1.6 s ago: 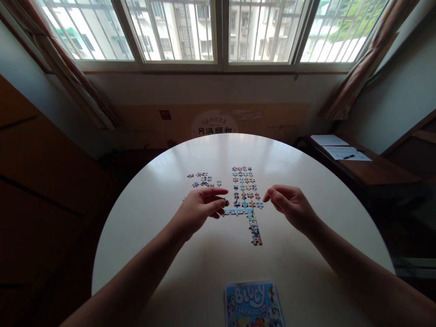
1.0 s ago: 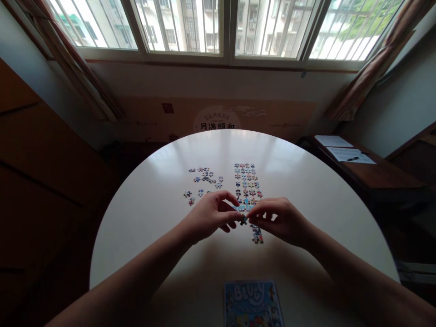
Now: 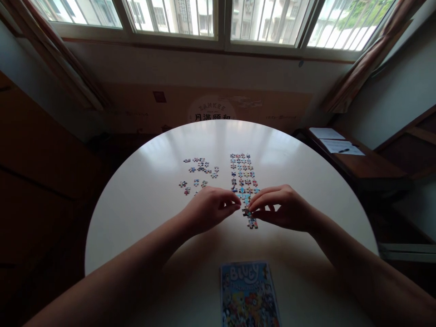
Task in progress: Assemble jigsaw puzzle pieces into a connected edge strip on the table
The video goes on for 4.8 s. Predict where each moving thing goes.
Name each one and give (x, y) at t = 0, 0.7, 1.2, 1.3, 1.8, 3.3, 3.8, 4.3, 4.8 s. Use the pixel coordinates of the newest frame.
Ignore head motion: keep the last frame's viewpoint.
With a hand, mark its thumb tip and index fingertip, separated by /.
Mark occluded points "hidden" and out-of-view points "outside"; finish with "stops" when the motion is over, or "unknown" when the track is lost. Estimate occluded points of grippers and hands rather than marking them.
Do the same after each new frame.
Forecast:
small multicolored jigsaw edge piece: (247, 212) (255, 231) (254, 231) (254, 231) (255, 231) stops
left hand: (241, 207)/(241, 210) (239, 223)/(252, 228) (241, 224)/(252, 230) (241, 224)/(252, 230) (241, 224)/(252, 231) (242, 215)/(253, 221) (223, 187)/(208, 197) (198, 168)/(182, 180) (201, 169)/(180, 185)
right hand: (254, 218)/(251, 218) (262, 236)/(257, 237) (261, 235)/(256, 234) (261, 234)/(257, 235) (266, 232)/(258, 231) (269, 231)/(263, 233) (285, 205)/(276, 195) (297, 147)/(280, 141) (281, 157)/(269, 164)

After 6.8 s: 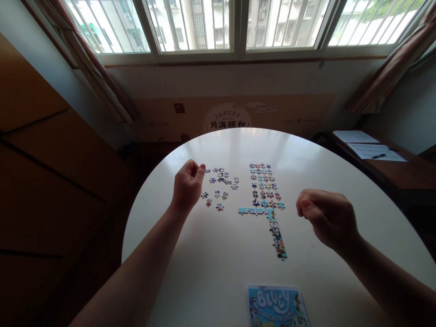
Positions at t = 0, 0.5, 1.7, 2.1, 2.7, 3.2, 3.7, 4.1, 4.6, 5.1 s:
small multicolored jigsaw edge piece: (236, 180) (236, 180) (236, 180) (241, 182) (237, 202) (231, 204) (229, 210) (227, 214) (257, 197) (263, 206)
left hand: (203, 166)/(195, 178) (207, 172)/(202, 180) (236, 190)/(234, 180) (241, 189)/(240, 182) (236, 196)/(235, 200) (228, 205)/(235, 207) (227, 210)/(229, 210) (225, 213)/(225, 213) (260, 204)/(252, 195) (274, 215)/(264, 202)
right hand: (300, 201)/(307, 220) (304, 198)/(310, 219) (301, 192)/(306, 212) (301, 192)/(307, 212) (296, 194)/(302, 214) (298, 196)/(303, 216) (298, 197)/(303, 216) (298, 196)/(303, 215) (282, 204)/(285, 216) (269, 212)/(265, 208)

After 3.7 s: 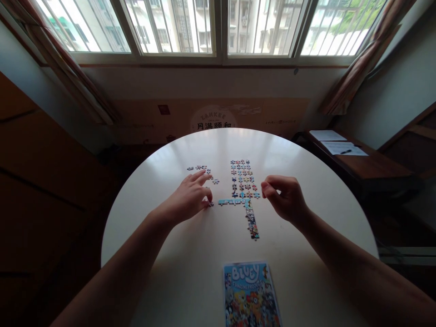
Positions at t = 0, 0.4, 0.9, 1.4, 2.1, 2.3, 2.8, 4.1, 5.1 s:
small multicolored jigsaw edge piece: (210, 203) (207, 207) (229, 187) (234, 194) (238, 199) (238, 198) (253, 199) (254, 238) (255, 238)
left hand: (208, 204)/(210, 204) (206, 207)/(205, 207) (231, 192)/(226, 187) (243, 201)/(237, 192) (244, 206)/(234, 199) (245, 207)/(236, 201) (229, 199)/(227, 197) (242, 232)/(257, 237) (242, 236)/(255, 240)
right hand: (263, 184)/(268, 201) (263, 184)/(268, 200) (250, 192)/(253, 202) (240, 199)/(237, 197) (242, 203)/(238, 202) (243, 206)/(238, 205) (257, 200)/(250, 202) (262, 243)/(257, 242) (265, 244)/(256, 243)

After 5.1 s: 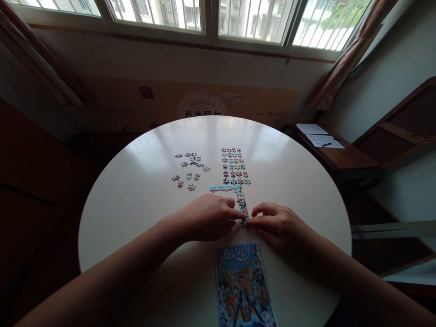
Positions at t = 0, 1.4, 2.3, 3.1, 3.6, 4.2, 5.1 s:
left hand: (233, 220)/(245, 224) (234, 220)/(246, 226) (215, 189)/(220, 192) (207, 178)/(214, 178) (201, 178)/(210, 178) (203, 177)/(211, 178) (203, 175)/(209, 177)
right hand: (255, 227)/(246, 226) (258, 223)/(248, 223) (259, 219)/(254, 222) (262, 201)/(258, 203) (253, 169)/(250, 173) (253, 169)/(268, 181) (252, 164)/(261, 177)

